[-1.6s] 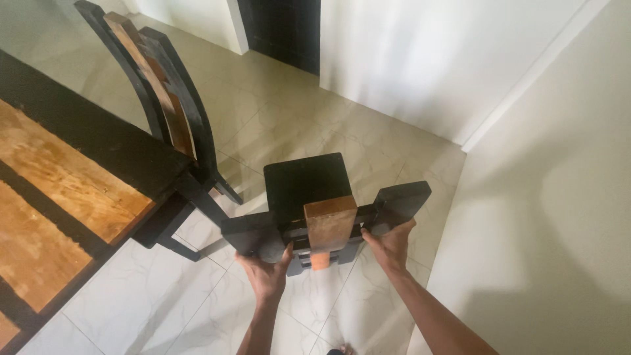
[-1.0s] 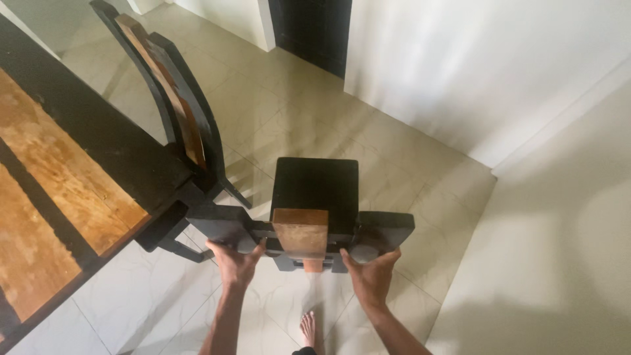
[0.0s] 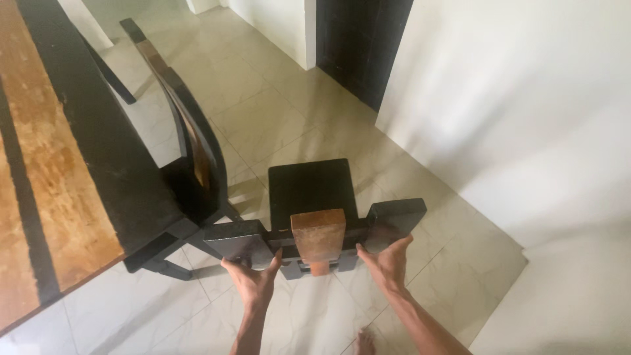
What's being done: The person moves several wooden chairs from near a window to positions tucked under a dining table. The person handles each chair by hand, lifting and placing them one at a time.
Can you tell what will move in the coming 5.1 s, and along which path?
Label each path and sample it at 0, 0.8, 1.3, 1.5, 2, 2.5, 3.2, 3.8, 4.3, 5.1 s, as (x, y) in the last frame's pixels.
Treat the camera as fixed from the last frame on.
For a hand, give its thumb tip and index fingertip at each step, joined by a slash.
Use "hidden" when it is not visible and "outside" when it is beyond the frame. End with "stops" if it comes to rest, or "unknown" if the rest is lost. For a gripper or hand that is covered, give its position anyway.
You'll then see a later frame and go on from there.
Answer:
black wooden chair with brown center slat: (314, 219) (321, 159) (310, 150) (307, 143) (296, 110) (295, 83) (281, 73) (270, 67) (257, 47) (248, 43)
left hand: (281, 251)/(238, 246) (305, 193)/(266, 197) (277, 177)/(236, 172) (275, 170)/(237, 169) (282, 140)/(249, 144) (291, 111)/(256, 119) (261, 104)/(229, 112) (255, 92)/(224, 102) (257, 72)/(226, 87) (248, 74)/(215, 93)
right hand: (358, 244)/(402, 229) (365, 169)/(391, 153) (343, 182)/(382, 171) (343, 170)/(380, 163) (339, 124)/(367, 110) (335, 90)/(352, 70) (318, 85)/(337, 68) (306, 78)/(331, 65) (291, 47)/(302, 32) (282, 40)/(295, 29)

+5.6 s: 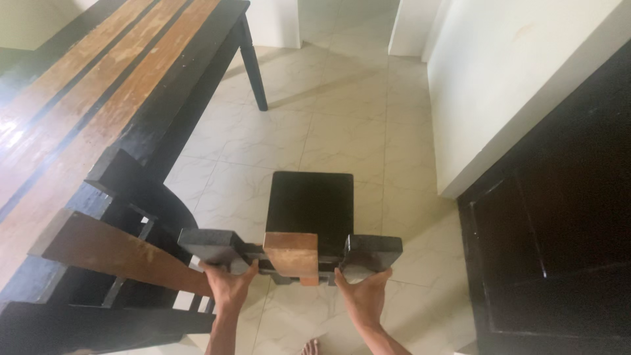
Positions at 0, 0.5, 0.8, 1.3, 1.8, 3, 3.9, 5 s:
black wooden chair with brown center slat: (304, 232) (307, 211) (323, 183) (333, 150) (315, 141) (287, 107) (268, 73) (226, 60)
left hand: (256, 261)/(212, 253) (270, 244)/(225, 244) (299, 217)/(252, 218) (331, 179)/(292, 187) (290, 174)/(250, 179) (276, 137)/(243, 145) (279, 93)/(256, 106) (218, 78)/(187, 95)
right hand: (336, 270)/(380, 263) (347, 239)/(384, 228) (365, 204)/(395, 193) (379, 159)/(389, 136) (353, 168)/(373, 135) (325, 117)/(341, 97) (299, 61)/(307, 41) (257, 62)/(269, 40)

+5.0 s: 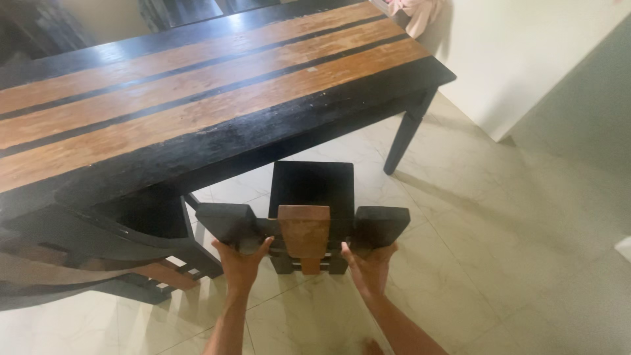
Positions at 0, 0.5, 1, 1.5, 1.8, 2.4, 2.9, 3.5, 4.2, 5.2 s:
black wooden chair with brown center slat: (309, 219) (330, 189) (328, 179) (291, 172) (274, 171) (229, 176) (220, 169) (210, 167) (199, 173) (195, 176)
left hand: (271, 238)/(228, 228) (309, 210)/(274, 208) (311, 205)/(275, 206) (255, 186)/(217, 184) (239, 186)/(200, 189) (197, 191)/(147, 196) (184, 183)/(141, 184) (170, 175)/(127, 178) (158, 185)/(110, 190) (157, 194)/(103, 202)
right hand: (344, 244)/(388, 228) (373, 196)/(401, 179) (372, 181)/(403, 162) (324, 183)/(361, 166) (308, 173)/(346, 158) (260, 167)/(291, 148) (248, 158)/(281, 139) (239, 160)/(273, 145) (225, 163)/(258, 144) (223, 165)/(257, 144)

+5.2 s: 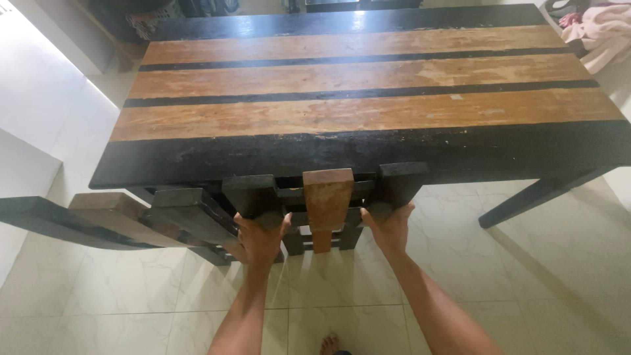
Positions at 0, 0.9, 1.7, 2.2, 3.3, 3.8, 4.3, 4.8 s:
black wooden chair with brown center slat: (324, 205) (321, 219) (321, 219) (321, 219) (321, 219) (321, 219) hidden hidden
left hand: (288, 218)/(241, 211) (274, 260)/(240, 243) outside outside outside outside outside outside
right hand: (362, 211)/(404, 198) (378, 232)/(411, 213) (392, 348)/(419, 314) outside/(360, 332) outside/(112, 314) outside/(6, 270) outside outside

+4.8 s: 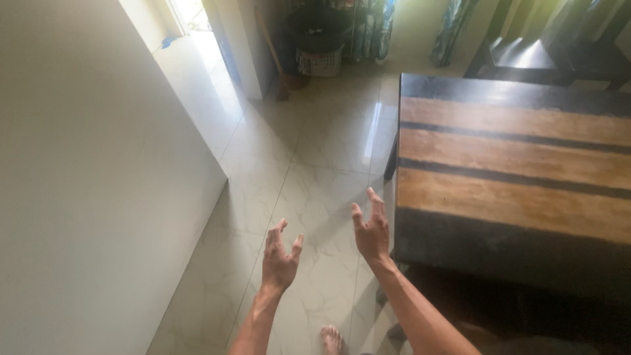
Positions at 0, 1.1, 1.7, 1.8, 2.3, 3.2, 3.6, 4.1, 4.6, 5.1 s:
left hand: (301, 238)/(283, 221) (328, 88)/(322, 81) (366, 50)/(362, 44) (373, 44)/(369, 39) (396, 23)/(394, 19) outside outside outside outside outside
right hand: (356, 207)/(371, 190) (377, 84)/(392, 83) (407, 52)/(419, 51) (412, 46)/(425, 46) (431, 23)/(444, 24) outside outside outside outside outside

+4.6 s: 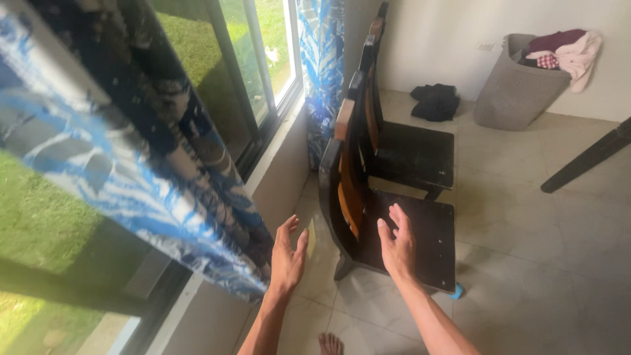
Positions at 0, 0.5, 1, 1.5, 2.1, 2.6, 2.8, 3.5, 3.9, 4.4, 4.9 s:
black wooden chair with brown center slat: (373, 212) (373, 212) (384, 293) (402, 330) outside outside outside outside outside outside outside
left hand: (306, 234)/(293, 217) (327, 193)/(319, 179) (348, 191)/(343, 175) (368, 231)/(352, 194) (404, 327)/(388, 270) (416, 322)/(403, 270) (437, 336)/(438, 277) outside outside outside outside
right hand: (380, 223)/(395, 204) (348, 254)/(374, 220) (320, 314)/(353, 283) outside/(374, 353) outside outside outside outside outside outside outside

